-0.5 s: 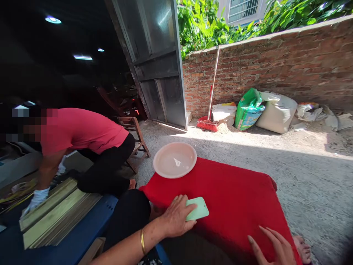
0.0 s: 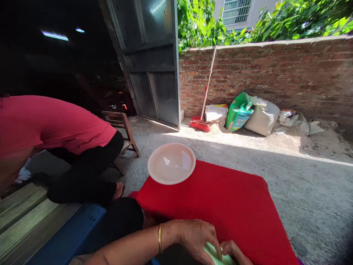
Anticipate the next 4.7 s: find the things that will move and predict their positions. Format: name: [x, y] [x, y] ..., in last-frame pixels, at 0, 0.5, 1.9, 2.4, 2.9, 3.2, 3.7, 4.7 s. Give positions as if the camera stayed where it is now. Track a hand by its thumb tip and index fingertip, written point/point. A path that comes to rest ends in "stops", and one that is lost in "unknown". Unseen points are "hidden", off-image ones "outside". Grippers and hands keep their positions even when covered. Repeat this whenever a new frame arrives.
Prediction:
light green scrub brush: [218, 255] [257, 200] [258, 192] [241, 182] [227, 173] [253, 174] [217, 168] hidden
left hand: outside/[223, 252] [194, 221]/[191, 195] [190, 217]/[189, 195] [192, 218]/[190, 196] [192, 218]/[189, 195] [193, 218]/[190, 195] [193, 218]/[191, 196] [184, 208]/[189, 196]

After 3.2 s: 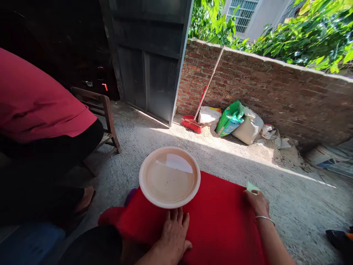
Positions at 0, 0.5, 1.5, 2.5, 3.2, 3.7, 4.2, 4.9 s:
light green scrub brush: [253, 189] [219, 182] hidden [215, 255] outside outside outside outside
left hand: [193, 247]/[188, 213] [192, 245]/[188, 213] [181, 231]/[186, 214] [180, 236]/[186, 215] [181, 239]/[187, 216] stops
right hand: [245, 189]/[250, 190] [218, 187]/[219, 183] unknown

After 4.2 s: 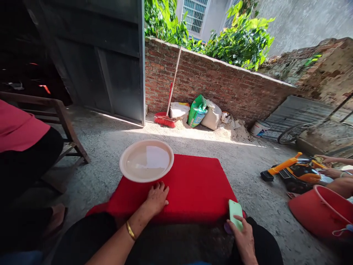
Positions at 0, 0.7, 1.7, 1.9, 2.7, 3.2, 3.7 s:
light green scrub brush: [236, 214] [220, 214] [210, 203] [198, 204] [198, 192] [179, 189] [169, 180]
left hand: [166, 202]/[168, 187] [166, 202]/[167, 188] [153, 200]/[157, 195] [146, 195]/[151, 194] [135, 191]/[139, 193] [135, 190]/[139, 191] [139, 193]/[143, 189]
right hand: [229, 219]/[232, 217] [215, 223]/[217, 220] [204, 211]/[208, 209] [191, 213]/[196, 210] [190, 199]/[196, 197] [175, 199]/[177, 195] [165, 189]/[168, 184]

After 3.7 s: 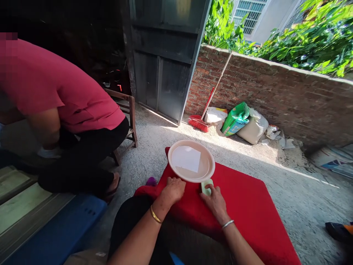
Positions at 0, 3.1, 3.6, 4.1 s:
light green scrub brush: [207, 187] hidden [201, 207] [245, 194]
left hand: [181, 189]/[183, 187] [191, 198]/[193, 196] [191, 195]/[194, 195] [197, 191]/[199, 195]

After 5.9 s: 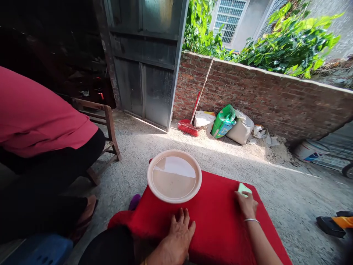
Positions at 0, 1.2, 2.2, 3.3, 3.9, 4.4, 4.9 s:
light green scrub brush: [244, 191] [232, 180] [274, 203] [253, 187] [235, 202] [260, 217] [291, 249]
left hand: [191, 262]/[195, 222] [189, 250]/[194, 222] [183, 254]/[192, 222] [185, 250]/[192, 224] [182, 256]/[191, 222] stops
right hand: [234, 190]/[237, 191] [228, 184]/[228, 183] [268, 202]/[270, 204] [247, 190]/[248, 190] [240, 209]/[239, 203] [248, 224]/[249, 218] [281, 245]/[282, 247]

